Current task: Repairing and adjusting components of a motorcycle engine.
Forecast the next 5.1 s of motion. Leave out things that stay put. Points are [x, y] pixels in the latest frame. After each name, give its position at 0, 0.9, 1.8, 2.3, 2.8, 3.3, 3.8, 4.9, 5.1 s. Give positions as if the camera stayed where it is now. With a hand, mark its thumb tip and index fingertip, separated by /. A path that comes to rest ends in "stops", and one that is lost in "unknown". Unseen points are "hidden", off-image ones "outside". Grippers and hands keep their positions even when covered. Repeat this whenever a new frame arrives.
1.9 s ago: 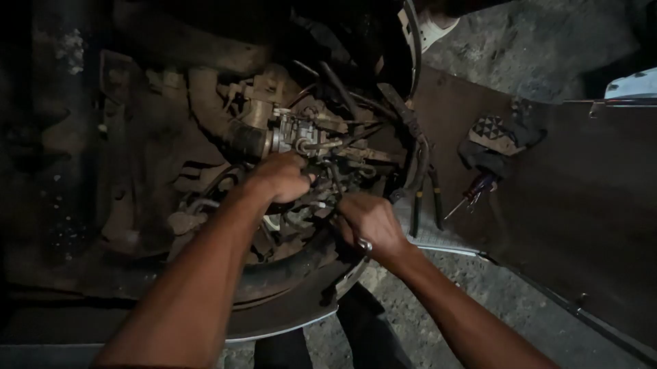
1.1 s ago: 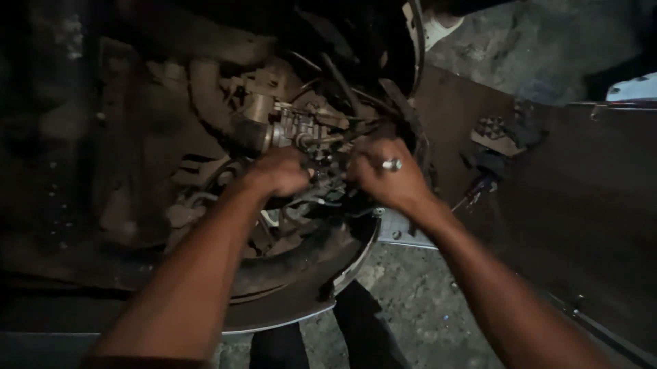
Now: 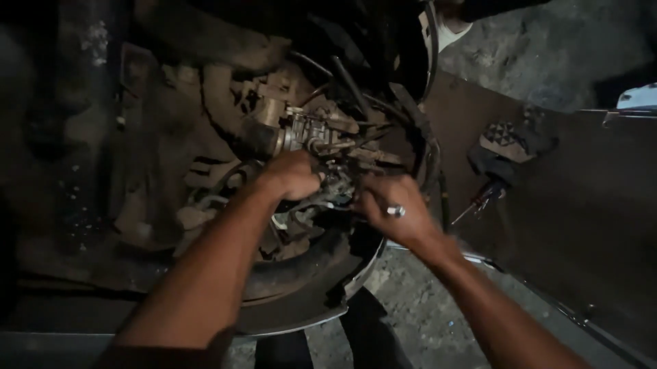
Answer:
metal ring wrench: [364, 189] [371, 170] [372, 168] [354, 206] [366, 172] [360, 197] [347, 210] [375, 159] [367, 182]
right hand: [363, 191]/[363, 191] [373, 169]/[367, 176] [373, 161]/[368, 171] [355, 221]/[356, 224] [361, 178]/[357, 186] [358, 205]/[358, 207] [348, 229]/[350, 226] [379, 153]/[371, 162] [368, 178]/[368, 188]

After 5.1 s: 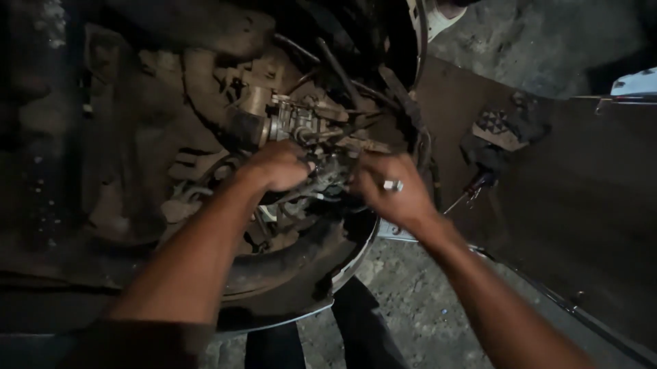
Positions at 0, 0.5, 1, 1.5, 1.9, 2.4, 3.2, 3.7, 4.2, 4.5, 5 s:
metal ring wrench: [358, 170] [338, 199] [356, 153] [344, 194] [336, 199] [352, 168] [347, 171] [347, 183] [354, 160] [352, 171] [336, 203]
left hand: [312, 164]/[300, 163] [314, 163]/[299, 154] [309, 163]/[299, 157] [313, 164]/[298, 161] [314, 161]/[299, 145] [309, 168]/[296, 176] [310, 169]/[294, 179] [310, 168]/[298, 167] [310, 171]/[293, 178] stops
right hand: [359, 167]/[359, 177] [345, 210]/[346, 217] [358, 147]/[355, 158] [348, 205]/[349, 214] [341, 218]/[337, 211] [358, 169]/[354, 178] [341, 176]/[340, 186] [346, 191]/[345, 193] [351, 165]/[350, 170] [351, 173]/[348, 179] [341, 222]/[343, 223]

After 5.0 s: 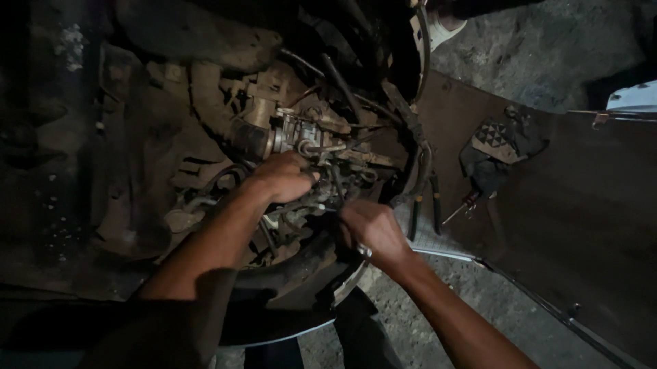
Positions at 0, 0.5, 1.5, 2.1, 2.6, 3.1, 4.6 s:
metal ring wrench: [344, 207] [340, 207] [348, 200] [346, 207] [359, 163] [350, 195] [360, 166]
right hand: [348, 226]/[350, 227] [344, 226]/[338, 221] [350, 214]/[351, 208] [343, 224]/[349, 221] [363, 154]/[367, 161] [350, 207]/[353, 203] [364, 163]/[360, 173]

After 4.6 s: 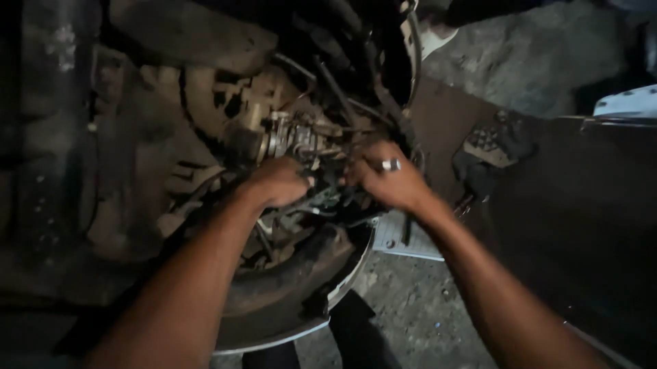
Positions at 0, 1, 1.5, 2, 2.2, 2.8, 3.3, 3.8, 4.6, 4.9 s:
metal ring wrench: [355, 165] [346, 202] [355, 186] [355, 196] [348, 202] [360, 172] [451, 139] [432, 126] [381, 127] [388, 121]
left hand: [311, 182]/[299, 184] [320, 175]/[302, 180] [319, 180]/[305, 184] [317, 178]/[299, 177] [316, 176]/[304, 179] [312, 172]/[295, 181] [328, 113]/[323, 106] [335, 118]/[341, 112] [335, 108]/[339, 113] [339, 107]/[342, 117]
right hand: [360, 162]/[355, 172] [348, 217]/[348, 215] [351, 201]/[350, 201] [356, 208]/[354, 208] [347, 222]/[352, 219] [362, 172]/[356, 180] [454, 140]/[434, 152] [428, 122]/[410, 135] [387, 145]/[389, 148] [394, 140]/[381, 134]

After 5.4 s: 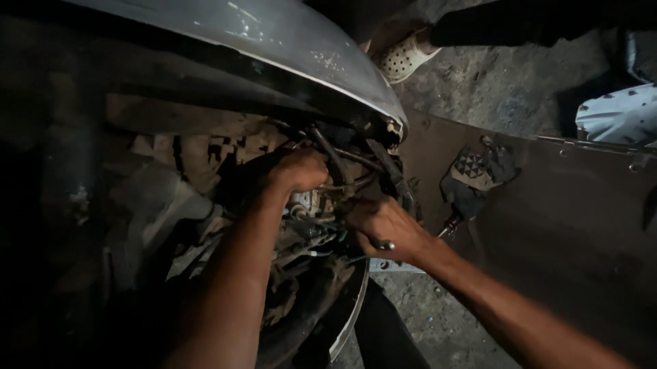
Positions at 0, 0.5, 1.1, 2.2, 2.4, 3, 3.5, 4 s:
metal ring wrench: [356, 210] [361, 198] [357, 206] [404, 236] [398, 242] [393, 246] [395, 247] [405, 244]
left hand: [318, 177]/[316, 181] [319, 176]/[316, 179] [318, 176]/[318, 178] [323, 181]/[312, 167] [323, 181]/[312, 167] [305, 205]/[295, 193] [292, 230]/[282, 217] [323, 184]/[310, 174]
right hand: [365, 230]/[361, 226] [367, 216]/[363, 212] [362, 216]/[356, 218] [398, 242]/[394, 246] [396, 244]/[388, 250] [391, 252]/[382, 258] [390, 253]/[384, 258] [396, 255]/[393, 256]

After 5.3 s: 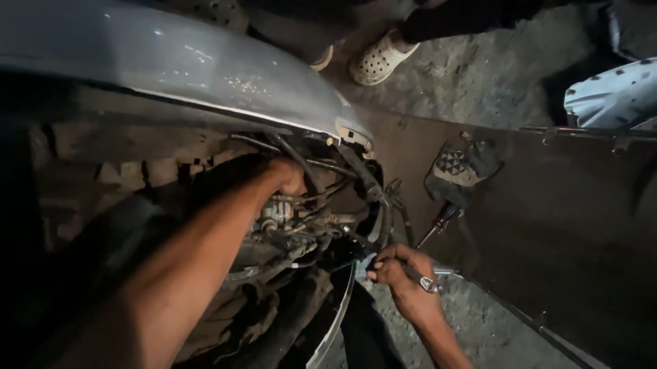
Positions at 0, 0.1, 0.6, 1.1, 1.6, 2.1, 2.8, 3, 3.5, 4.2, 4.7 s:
metal ring wrench: [388, 257] [387, 253] [388, 253] [388, 249] [391, 251] [392, 253] [391, 246] [361, 213] [302, 190] stops
left hand: [302, 189]/[294, 180] [303, 189]/[294, 180] [300, 193]/[293, 184] [279, 233]/[274, 223] [276, 242]/[272, 231] [276, 246]/[272, 234] [310, 184]/[305, 175] [307, 187]/[301, 177] [281, 207]/[282, 189] [274, 200]/[277, 177] [271, 194]/[276, 192]
right hand: [384, 262]/[378, 264] [382, 264]/[376, 264] [383, 261]/[378, 263] [385, 260]/[378, 261] [384, 260]/[380, 263] [390, 260]/[384, 266] [386, 255]/[368, 253] [369, 225]/[354, 216] [303, 190]/[310, 191] [303, 190]/[311, 191] [303, 190]/[305, 180]

